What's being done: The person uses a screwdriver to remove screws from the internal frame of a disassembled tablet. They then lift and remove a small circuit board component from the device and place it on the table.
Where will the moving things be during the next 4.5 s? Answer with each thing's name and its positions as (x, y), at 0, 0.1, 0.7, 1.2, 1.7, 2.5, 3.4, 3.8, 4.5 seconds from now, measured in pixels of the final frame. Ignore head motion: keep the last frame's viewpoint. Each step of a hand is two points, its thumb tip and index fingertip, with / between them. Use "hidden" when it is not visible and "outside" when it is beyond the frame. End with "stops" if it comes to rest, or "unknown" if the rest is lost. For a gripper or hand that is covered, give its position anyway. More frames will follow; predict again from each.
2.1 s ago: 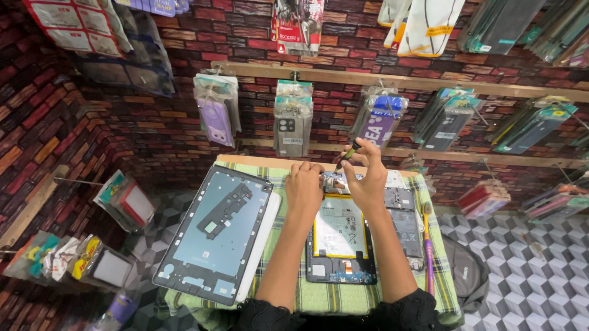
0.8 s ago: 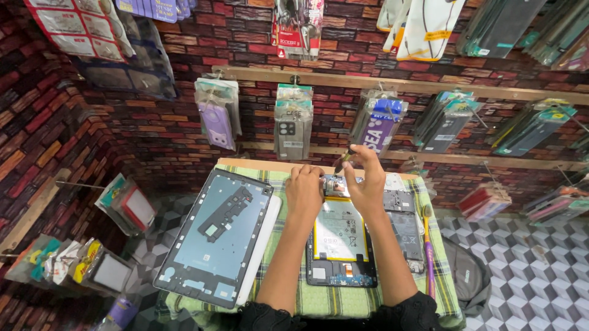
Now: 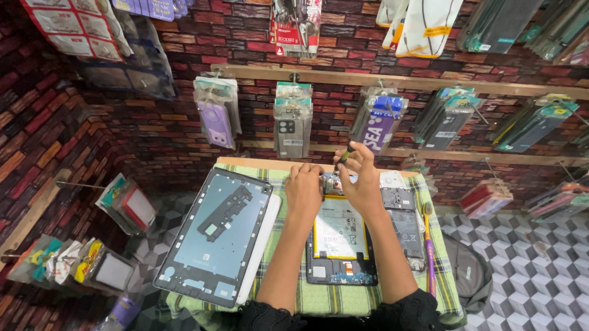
black and green precision screwdriver: (343, 158) (343, 158) (346, 157) (364, 151) (371, 153) (361, 156) (360, 162) (358, 168) (361, 166)
left hand: (318, 183)/(320, 173) (317, 182)/(320, 172) (329, 178)/(326, 173) (322, 194)/(321, 192) (240, 231)/(240, 234) (331, 179)/(325, 171) stops
right hand: (340, 165)/(352, 142) (339, 165)/(351, 141) (341, 166)/(362, 140) (353, 161)/(390, 130) (362, 160)/(398, 130) (352, 167)/(371, 136) (353, 178)/(365, 143) (353, 178)/(363, 151) (359, 173)/(368, 154)

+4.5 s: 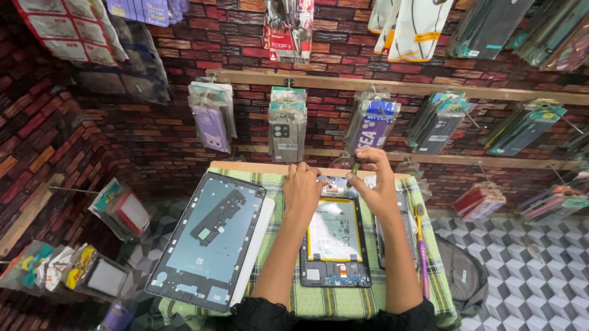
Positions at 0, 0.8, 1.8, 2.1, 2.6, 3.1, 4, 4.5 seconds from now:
black and green precision screwdriver: (354, 170) (354, 176) (352, 177) (359, 172) (376, 163) (371, 166) (367, 168) (364, 167)
left hand: (325, 182)/(318, 174) (326, 183)/(319, 175) (327, 183)/(319, 175) (337, 185)/(334, 177) (334, 180)/(327, 180) (237, 229)/(240, 225) (313, 181)/(307, 174) (313, 181)/(309, 177)
right hand: (352, 177)/(360, 158) (358, 175)/(365, 162) (352, 176)/(361, 157) (359, 173)/(372, 156) (376, 163)/(396, 149) (369, 166)/(382, 151) (367, 165)/(379, 151) (363, 166)/(373, 153)

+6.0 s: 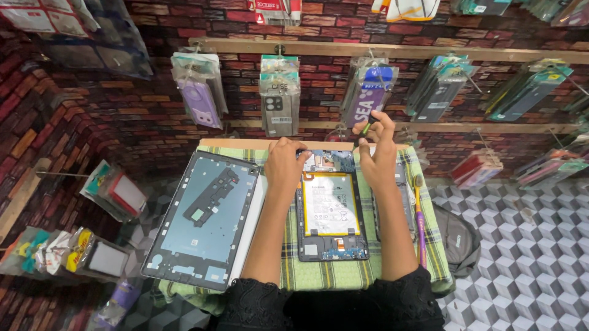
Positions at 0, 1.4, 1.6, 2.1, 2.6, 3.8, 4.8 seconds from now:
black and green precision screwdriver: (364, 131) (366, 129) (369, 130) (368, 128) (365, 131) (349, 137) (332, 142)
right hand: (360, 138)/(373, 112) (360, 139)/(376, 113) (365, 137)/(379, 111) (361, 137)/(379, 109) (361, 139)/(379, 112) (341, 143)/(370, 116) (328, 150)/(344, 123)

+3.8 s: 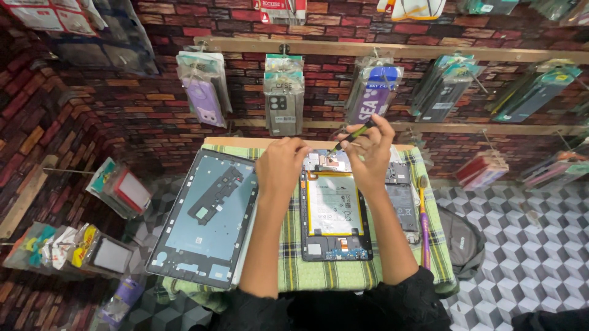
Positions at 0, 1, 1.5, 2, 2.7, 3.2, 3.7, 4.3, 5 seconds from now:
black and green precision screwdriver: (352, 137) (335, 142) (319, 150) stops
right hand: (344, 143)/(373, 116) (331, 151)/(347, 123) (314, 158)/(330, 132) (314, 159)/(329, 134) (313, 154)/(326, 129) (321, 150)/(332, 127) (316, 153)/(330, 128) (320, 153)/(334, 128) (319, 155)/(330, 131)

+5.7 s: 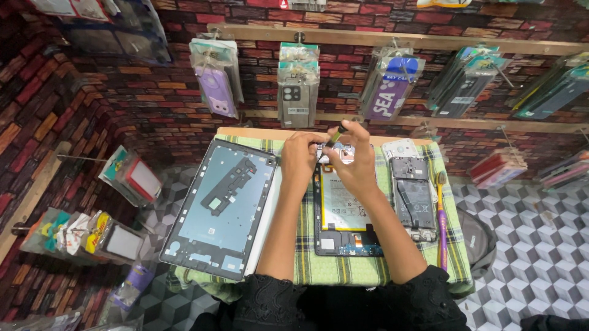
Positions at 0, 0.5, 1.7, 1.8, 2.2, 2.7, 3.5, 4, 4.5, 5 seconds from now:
black and green precision screwdriver: (332, 141) (336, 140) (359, 131) (360, 130) (367, 130) (363, 135) (353, 134) (339, 138) stops
left hand: (314, 145)/(321, 137) (315, 146)/(320, 138) (323, 143)/(321, 146) (323, 144)/(319, 140) (300, 139)/(290, 138) (263, 186)/(250, 176) (318, 149)/(317, 140) (312, 147)/(317, 140) stops
right hand: (328, 150)/(346, 123) (333, 149)/(350, 121) (343, 139)/(388, 112) (344, 139)/(387, 112) (353, 139)/(388, 110) (353, 143)/(381, 116) (341, 142)/(371, 118) (329, 147)/(351, 122) (330, 147)/(351, 125) (331, 147)/(355, 126)

